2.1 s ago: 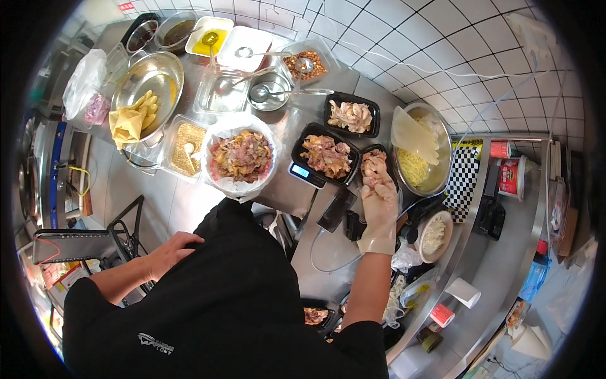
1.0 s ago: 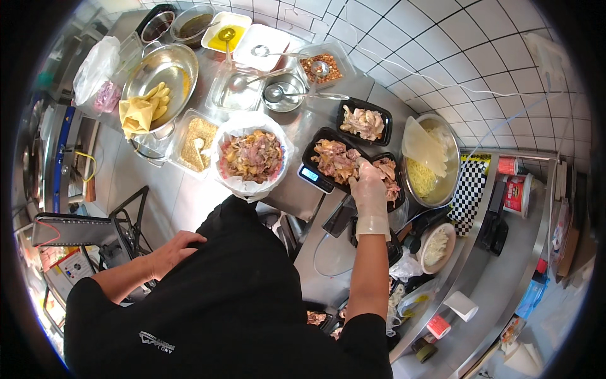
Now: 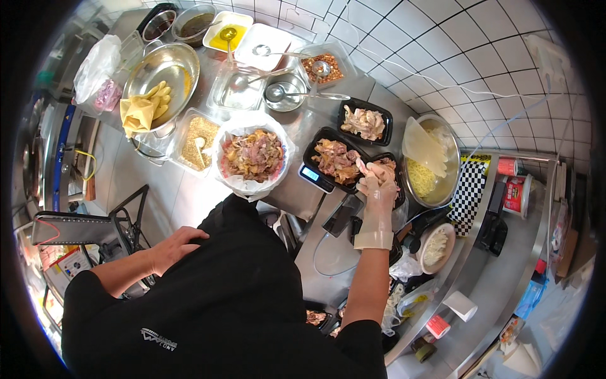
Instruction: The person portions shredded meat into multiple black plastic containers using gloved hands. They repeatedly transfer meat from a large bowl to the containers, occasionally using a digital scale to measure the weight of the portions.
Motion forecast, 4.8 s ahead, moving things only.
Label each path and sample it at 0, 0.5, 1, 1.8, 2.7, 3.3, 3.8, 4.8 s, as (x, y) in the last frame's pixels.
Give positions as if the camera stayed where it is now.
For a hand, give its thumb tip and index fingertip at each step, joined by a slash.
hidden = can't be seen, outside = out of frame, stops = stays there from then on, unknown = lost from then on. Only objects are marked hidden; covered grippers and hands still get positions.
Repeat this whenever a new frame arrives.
handful of shredded meat: (369, 170) (377, 173) (353, 160) (361, 169) (346, 163) (361, 169) (365, 167) (353, 173)
right hand: (370, 172)/(369, 165) (376, 176)/(378, 169) (352, 172)/(351, 161) (362, 168)/(362, 163) (340, 173)/(345, 157) (357, 171)/(363, 156) (361, 173)/(364, 160) (352, 177)/(359, 168)

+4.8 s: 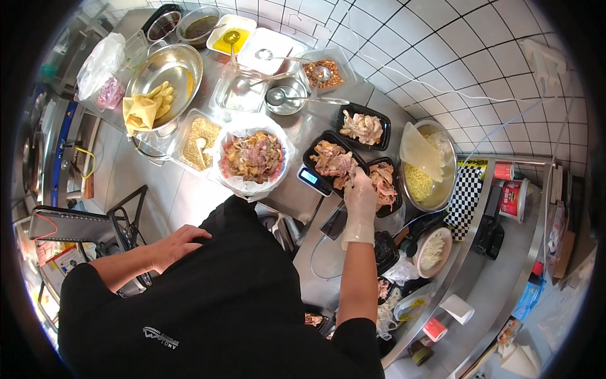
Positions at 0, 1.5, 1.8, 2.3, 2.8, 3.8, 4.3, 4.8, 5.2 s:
handful of shredded meat: (351, 177) (340, 170) (343, 164) (356, 176) (360, 175) (350, 159) (350, 155) (365, 167) (362, 172)
right hand: (350, 181)/(357, 172) (333, 179)/(336, 165) (336, 175)/(334, 169) (355, 172)/(354, 165) (363, 176)/(362, 167) (349, 155)/(352, 148) (348, 152)/(349, 148) (366, 164)/(364, 160) (359, 170)/(362, 166)

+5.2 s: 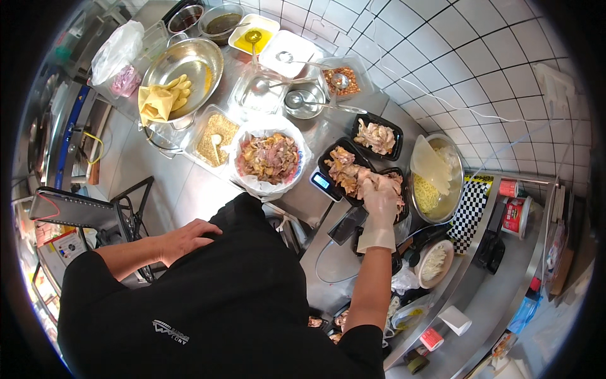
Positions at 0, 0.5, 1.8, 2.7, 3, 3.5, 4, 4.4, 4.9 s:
handful of shredded meat: (372, 180) (349, 158) (364, 173) (353, 176) (374, 175) (388, 177) (379, 177) (358, 177) (349, 163)
right hand: (370, 178)/(372, 175) (346, 155)/(349, 151) (362, 175)/(360, 164) (354, 177)/(349, 169) (369, 177)/(370, 166) (386, 180)/(391, 175) (375, 179)/(378, 173) (357, 177)/(357, 166) (354, 172)/(352, 161)

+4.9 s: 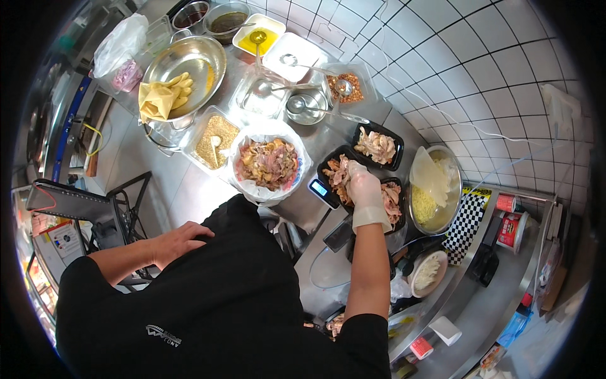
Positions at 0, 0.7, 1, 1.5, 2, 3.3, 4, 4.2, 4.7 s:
black plastic container of meat: (345, 177) (345, 177) (345, 177) (345, 177) (345, 177) (348, 179) (337, 230) (306, 287) (305, 298)
handful of shredded meat: (348, 171) (370, 180) (366, 182) (365, 183) (381, 193) hidden hidden hidden hidden
left hand: (195, 268)/(209, 252) (196, 268)/(214, 245) (196, 269)/(215, 247) (196, 272)/(215, 248) (198, 271)/(216, 248) (328, 158)/(328, 147) (313, 199)/(323, 194) (290, 263)/(297, 255) (327, 282)/(330, 273)
right hand: (353, 179)/(351, 168) (375, 179)/(372, 177) (370, 181)/(368, 176) (366, 187)/(366, 178) (382, 197)/(384, 190) (364, 193)/(374, 188) (314, 306)/(320, 305) (309, 331)/(314, 330) (296, 348)/(300, 348)

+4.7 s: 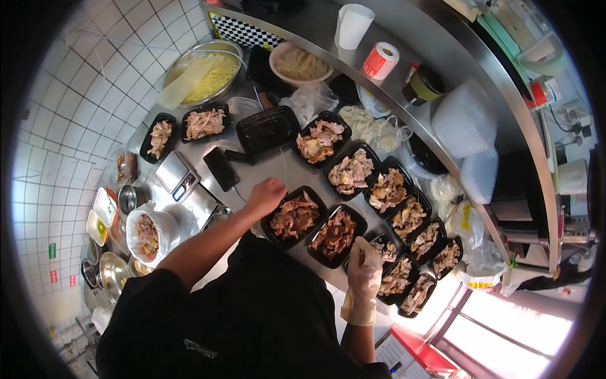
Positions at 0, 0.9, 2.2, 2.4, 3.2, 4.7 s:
black plastic container of meat: (322, 139) (196, 158) (166, 174) stops
left hand: (287, 189)/(279, 184) (175, 178)/(171, 167) (69, 300)/(57, 301) (60, 279)/(47, 280) (193, 297)/(193, 296) (214, 304)/(215, 303)
right hand: (356, 246)/(360, 240) (319, 213)/(318, 209) (259, 193)/(255, 185) (250, 201)/(242, 190) (181, 172)/(178, 156) (172, 150)/(173, 142)

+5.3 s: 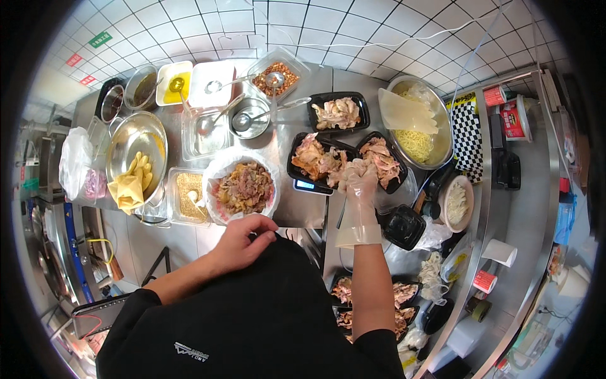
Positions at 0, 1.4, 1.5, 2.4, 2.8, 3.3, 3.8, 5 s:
black plastic container of meat: (321, 160) (334, 171) (350, 193) (410, 261) stops
black plastic container of meat: (404, 293) (404, 293) (404, 293) (404, 293) (401, 290) (400, 288) (332, 160) (322, 161)
left hand: (272, 235)/(274, 229) (294, 148)/(298, 144) (307, 165)/(313, 160) (390, 238)/(387, 232) (376, 265)/(375, 263) (378, 274)/(379, 267) (297, 142)/(301, 135) (241, 253)/(243, 247)
right hand: (349, 166)/(358, 163) (361, 292)/(368, 288) (359, 305)/(366, 301) (345, 347)/(349, 345) (358, 341)/(362, 339) (351, 323)/(356, 319) (350, 312)/(355, 306) (356, 252)/(362, 243)

